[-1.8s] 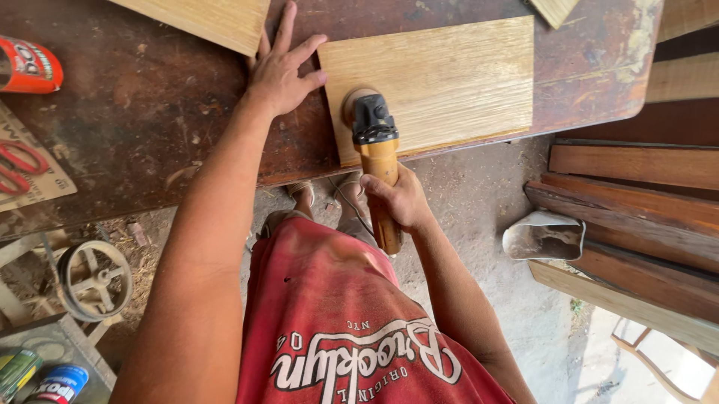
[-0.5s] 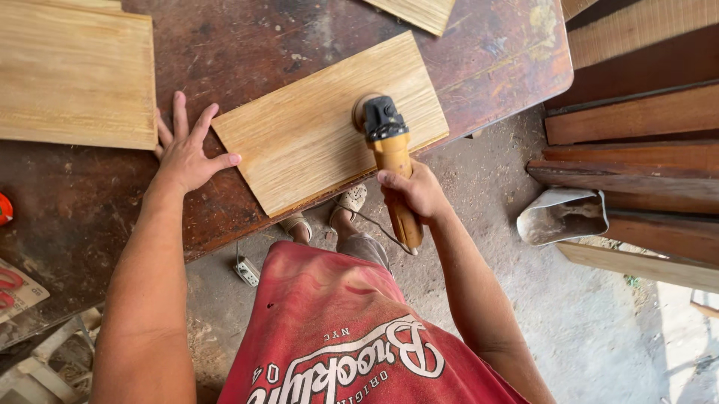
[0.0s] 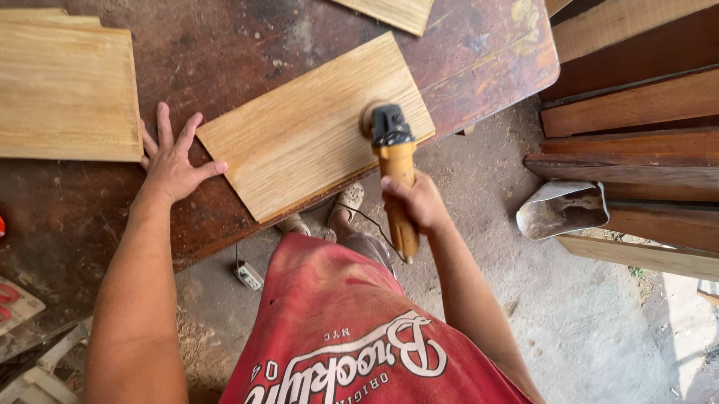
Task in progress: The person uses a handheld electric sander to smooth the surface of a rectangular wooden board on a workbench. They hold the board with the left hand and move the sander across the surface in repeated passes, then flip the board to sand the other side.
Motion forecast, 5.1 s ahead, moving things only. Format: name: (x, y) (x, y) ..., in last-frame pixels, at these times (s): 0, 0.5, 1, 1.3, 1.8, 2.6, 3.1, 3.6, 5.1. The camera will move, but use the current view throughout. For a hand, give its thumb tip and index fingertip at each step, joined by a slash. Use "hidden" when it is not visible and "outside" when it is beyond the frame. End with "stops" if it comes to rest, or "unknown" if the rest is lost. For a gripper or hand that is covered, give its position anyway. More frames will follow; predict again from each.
yellow and black electric sander: (397, 166) (359, 217) (419, 178) (328, 234) (331, 227) (264, 221) (361, 176) (342, 222) (290, 244)
rectangular light wooden board: (318, 126) (317, 127) (316, 128) (324, 131) (319, 131) (313, 135) (316, 137) (303, 137) (309, 126)
left hand: (227, 173)/(199, 118) (228, 174)/(200, 121) (230, 175)/(200, 120) (234, 165)/(208, 117) (230, 157)/(211, 117) (212, 145)/(212, 120) (213, 143)/(211, 119) (192, 137)/(180, 117) (236, 157)/(204, 121)
right hand: (384, 180)/(391, 181) (350, 240)/(356, 229) (406, 189)/(409, 192) (316, 257)/(324, 247) (317, 243)/(327, 239) (256, 242)/(269, 236) (352, 190)/(359, 190) (341, 249)/(345, 232) (282, 267)/(290, 256)

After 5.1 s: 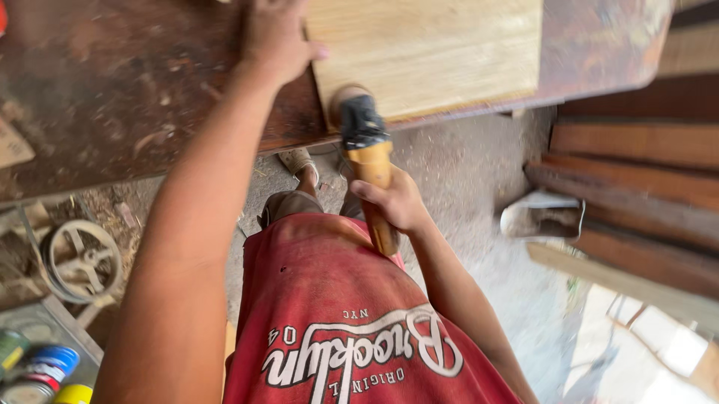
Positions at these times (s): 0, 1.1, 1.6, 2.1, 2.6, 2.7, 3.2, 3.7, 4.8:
yellow and black electric sander: (371, 164) (528, 149) (527, 159) (535, 157) (545, 137) (530, 142) (499, 126) (514, 153) (445, 120)
rectangular light wooden board: (425, 47) (432, 55) (439, 49) (433, 52) (411, 55) (417, 68) (438, 69) (411, 95) (417, 87)
left hand: (330, 53)/outside (406, 73)/outside (399, 115)/(398, 71) (390, 119)/(387, 78) (373, 125)/(344, 76) (373, 129)/(338, 74) (392, 150)/(375, 76) (395, 114)/(381, 54) (341, 156)/(318, 101)
right hand: (358, 185)/(362, 178) (510, 173)/(510, 165) (516, 183)/(514, 172) (520, 177)/(517, 170) (528, 162)/(528, 156) (517, 163)/(518, 157) (491, 152)/(486, 145) (499, 173)/(491, 155) (433, 143)/(435, 138)

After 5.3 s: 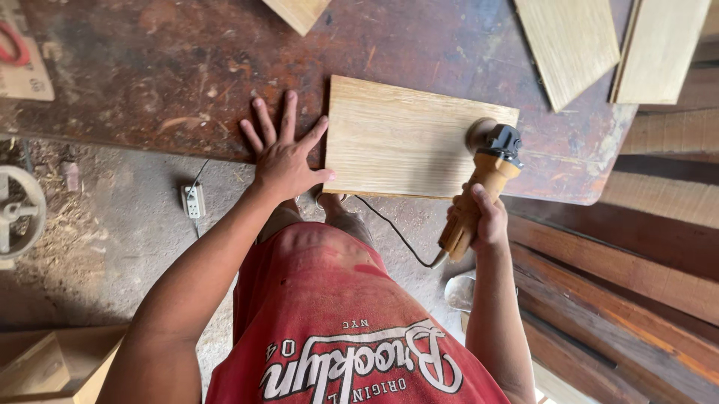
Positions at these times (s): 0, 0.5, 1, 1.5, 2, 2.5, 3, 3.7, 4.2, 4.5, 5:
yellow and black electric sander: (488, 182) (387, 142) (501, 165) (374, 147) (420, 146) (500, 178) (390, 164) (413, 140) (403, 141) (380, 179) (438, 152)
left hand: (333, 179)/(327, 121) (332, 179)/(325, 121) (335, 179)/(328, 121) (332, 178)/(294, 103) (332, 178)/(324, 117) (330, 179)/(314, 118) (338, 186)/(295, 118) (345, 188)/(300, 117) (339, 188)/(296, 117) (328, 181)/(294, 121) (386, 169)/(372, 106)
right hand: (475, 188)/(467, 186) (373, 161)/(378, 160) (487, 167)/(480, 167) (361, 171)/(367, 166) (405, 162)/(409, 157) (486, 190)/(480, 183) (384, 192)/(387, 176) (399, 166)/(405, 155) (392, 158)/(395, 154) (372, 202)/(376, 191) (421, 163)/(423, 163)

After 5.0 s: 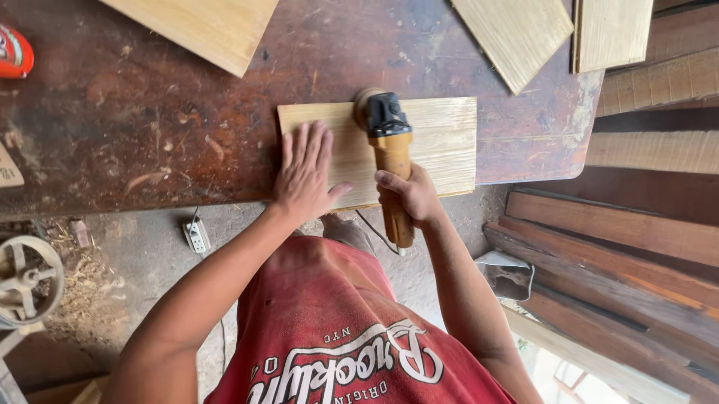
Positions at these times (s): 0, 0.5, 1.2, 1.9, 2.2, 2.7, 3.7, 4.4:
yellow and black electric sander: (392, 159) (479, 154) (461, 157) (474, 180) (368, 183) (461, 160) (445, 179) (372, 195)
rectangular light wooden board: (380, 151) (389, 143) (408, 141) (400, 136) (400, 141) (392, 134) (403, 144) (399, 141)
left hand: (351, 185)/(322, 129) (358, 166)/(344, 107) (357, 163)/(342, 108) (333, 162)/(330, 110) (293, 158)/(274, 94) (292, 152)/(283, 97) (293, 159)/(271, 100) (281, 136)/(281, 95)
right hand: (377, 173)/(382, 172) (463, 166)/(462, 165) (451, 170)/(449, 164) (463, 188)/(457, 190) (362, 203)/(362, 192) (452, 167)/(448, 168) (435, 193)/(432, 190) (363, 214)/(364, 205)

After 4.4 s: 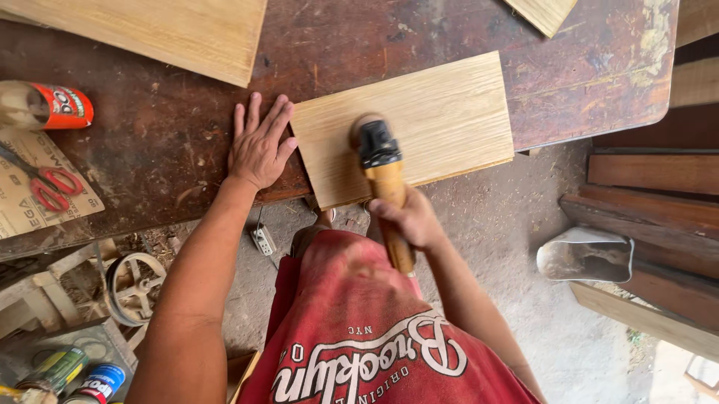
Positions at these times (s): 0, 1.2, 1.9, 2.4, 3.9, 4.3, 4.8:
yellow and black electric sander: (385, 185) (440, 162) (406, 195) (385, 178) (486, 182) (515, 144) (348, 151)
rectangular light wooden board: (404, 128) (400, 130) (399, 126) (396, 129) (420, 131) (408, 145) (407, 139)
left hand: (294, 141)/(289, 103) (285, 138)/(296, 102) (309, 141)/(293, 103) (266, 120)/(271, 96) (372, 161)/(363, 102) (365, 160)/(336, 104) (335, 183)/(274, 136)
right hand: (376, 205)/(380, 195) (424, 174)/(424, 174) (392, 212)/(399, 205) (374, 200)/(377, 194) (475, 191)/(475, 176) (499, 150)/(494, 150) (342, 176)/(346, 162)

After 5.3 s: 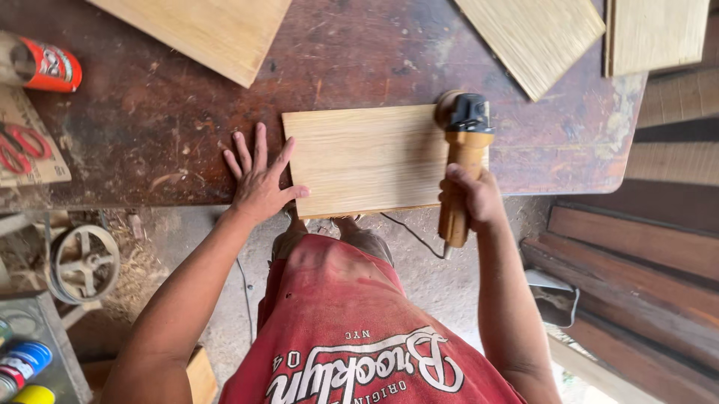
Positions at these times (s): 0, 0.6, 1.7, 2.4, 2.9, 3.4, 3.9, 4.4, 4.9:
yellow and black electric sander: (465, 159) (430, 207) (469, 282) (484, 303) (340, 262) (409, 227) (410, 226) (505, 224) (482, 243)
rectangular light wooden board: (388, 162) (377, 163) (385, 175) (391, 168) (372, 153) (364, 152) (369, 158) (360, 189) (360, 189)
left hand: (310, 195)/(294, 140) (323, 176)/(319, 135) (334, 234)/(354, 196) (318, 141)/(300, 144) (287, 152)/(287, 112) (283, 158)/(283, 119) (272, 163)/(274, 127) (362, 223)/(372, 194) (434, 316)/(457, 302)
right hand: (451, 168)/(453, 168) (421, 224)/(422, 217) (457, 288)/(452, 276) (472, 323)/(464, 303) (331, 291)/(333, 267) (395, 243)/(402, 234) (400, 240)/(404, 230) (492, 231)/(487, 224) (473, 251)/(463, 233)

